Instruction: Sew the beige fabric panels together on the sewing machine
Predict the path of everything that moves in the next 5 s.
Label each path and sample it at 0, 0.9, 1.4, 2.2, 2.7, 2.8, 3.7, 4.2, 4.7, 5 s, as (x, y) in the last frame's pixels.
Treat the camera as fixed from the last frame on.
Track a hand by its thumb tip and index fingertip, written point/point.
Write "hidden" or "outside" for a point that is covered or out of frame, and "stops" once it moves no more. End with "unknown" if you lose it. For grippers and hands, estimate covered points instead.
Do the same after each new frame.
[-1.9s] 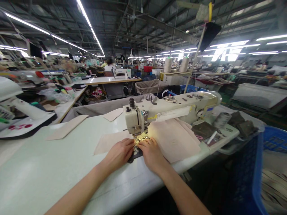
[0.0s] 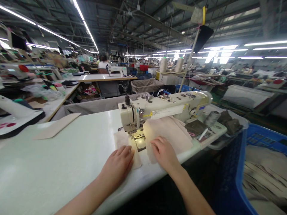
beige fabric panel: (167, 137) (157, 168) (122, 161) (123, 160) (124, 160) (123, 161) (119, 165) (122, 152) (123, 146) (124, 145)
left hand: (130, 161)/(134, 156) (133, 164)/(144, 153) (104, 179)/(109, 179) (103, 162)/(102, 167) (105, 161)/(102, 168) (105, 161)/(102, 168) (99, 163)/(101, 157) (123, 146)/(124, 139) (127, 137)/(129, 134) (128, 136)/(130, 135)
right hand: (153, 148)/(149, 146) (138, 176)/(137, 168) (141, 168)/(136, 163) (141, 158)/(137, 159) (143, 158)/(139, 162) (143, 158)/(139, 163) (143, 160)/(139, 159) (131, 169)/(131, 161) (129, 162)/(131, 153) (130, 162)/(131, 153)

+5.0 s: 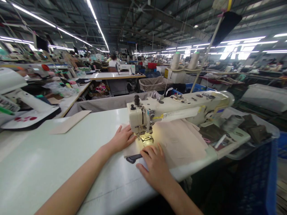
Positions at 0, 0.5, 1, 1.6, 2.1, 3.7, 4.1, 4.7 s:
beige fabric panel: (131, 145) (132, 144) (129, 133) (128, 129) (122, 133) (115, 144) (120, 150) (127, 160)
left hand: (135, 136)/(137, 134) (135, 137)/(135, 138) (138, 153)/(142, 150) (135, 146)/(140, 141) (134, 151)/(138, 146) (134, 147)/(139, 143) unknown
right hand: (137, 164)/(138, 155) (139, 159)/(139, 155) (139, 156)/(138, 149) (139, 158)/(138, 150) (140, 159)/(139, 152) (141, 163)/(138, 159) (146, 159)/(141, 156) (154, 167)/(142, 167)

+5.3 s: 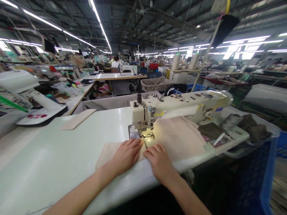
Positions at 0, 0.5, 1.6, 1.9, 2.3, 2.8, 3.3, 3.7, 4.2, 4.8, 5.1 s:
beige fabric panel: (119, 153) (118, 146) (121, 136) (119, 133) (119, 139) (143, 166) (140, 151) (138, 147) (119, 117) stops
beige fabric panel: (178, 139) (178, 139) (178, 139) (178, 139) (178, 139) (178, 139) (178, 139) (178, 139) (177, 137) (138, 166) (131, 153)
left hand: (139, 152)/(144, 145) (137, 147)/(143, 141) (138, 144)/(142, 145) (137, 139)/(141, 139) (136, 143)/(140, 139) (139, 158)/(145, 155) (137, 146)/(142, 145) (137, 155)/(142, 149) (134, 142)/(135, 140) (113, 181)/(128, 173) (118, 156)/(116, 164)
right hand: (148, 156)/(143, 157) (147, 152)/(141, 152) (145, 145)/(139, 143) (146, 145)/(140, 144) (147, 149)/(142, 147) (146, 155)/(143, 156) (143, 145)/(141, 146) (153, 144)/(149, 144) (163, 149)/(162, 150) (154, 197)/(142, 172) (148, 154)/(148, 142)

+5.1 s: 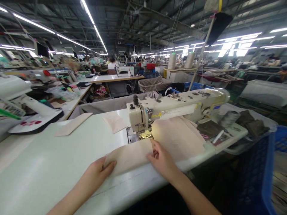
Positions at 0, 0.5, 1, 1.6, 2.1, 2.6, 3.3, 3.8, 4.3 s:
beige fabric panel: (129, 157) (129, 159) (128, 158) (128, 158) (127, 161) (130, 154) (133, 143) (132, 143) (129, 133)
left hand: (116, 161)/(115, 169) (115, 162)/(113, 165) (114, 162)/(112, 165) (115, 159)/(111, 164) (108, 160)/(110, 155) (117, 154)/(122, 152) (135, 133)/(137, 131) (135, 133)/(137, 132) (138, 148)/(140, 148)
right hand: (148, 157)/(147, 144) (148, 155)/(145, 153) (147, 153)/(144, 153) (148, 152)/(145, 155) (148, 154)/(145, 159) (145, 155)/(145, 155) (137, 159)/(139, 152) (138, 157)/(139, 151) (139, 156)/(139, 149)

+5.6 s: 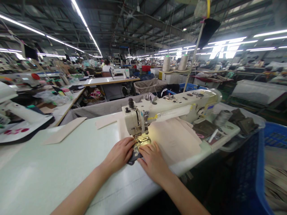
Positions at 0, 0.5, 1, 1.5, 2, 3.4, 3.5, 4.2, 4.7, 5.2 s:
beige fabric panel: (124, 130) (124, 130) (113, 161) (113, 162) (113, 149) (115, 180) (126, 164) (113, 170) (114, 159) (113, 158)
left hand: (132, 148)/(137, 142) (132, 148)/(136, 141) (137, 167)/(141, 163) (136, 166)/(142, 161) (135, 149)/(137, 148) (121, 156)/(127, 154) (116, 154)/(116, 155) (129, 160)/(134, 155) (137, 153)/(140, 147) (137, 153)/(140, 147)
right hand: (138, 158)/(136, 152) (138, 158)/(136, 152) (140, 161)/(138, 158) (142, 161)/(139, 159) (139, 149)/(138, 147) (150, 155)/(143, 151) (153, 154)/(145, 148) (145, 165)/(139, 166) (145, 157)/(137, 157) (144, 157)/(138, 158)

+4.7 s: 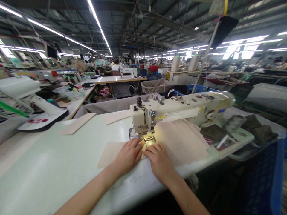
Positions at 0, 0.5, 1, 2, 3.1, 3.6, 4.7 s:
beige fabric panel: (119, 153) (119, 153) (120, 151) (119, 139) (131, 179) (142, 174) (140, 158)
left hand: (141, 150)/(145, 145) (141, 150)/(144, 145) (141, 161)/(147, 155) (138, 144)/(142, 139) (137, 150)/(141, 151) (142, 151)/(146, 149) (139, 144)/(142, 141)
right hand: (149, 155)/(141, 154) (148, 155)/(142, 155) (150, 158)/(142, 154) (147, 154)/(142, 151) (143, 158)/(141, 154) (146, 157)/(143, 154) (144, 148)/(142, 148)

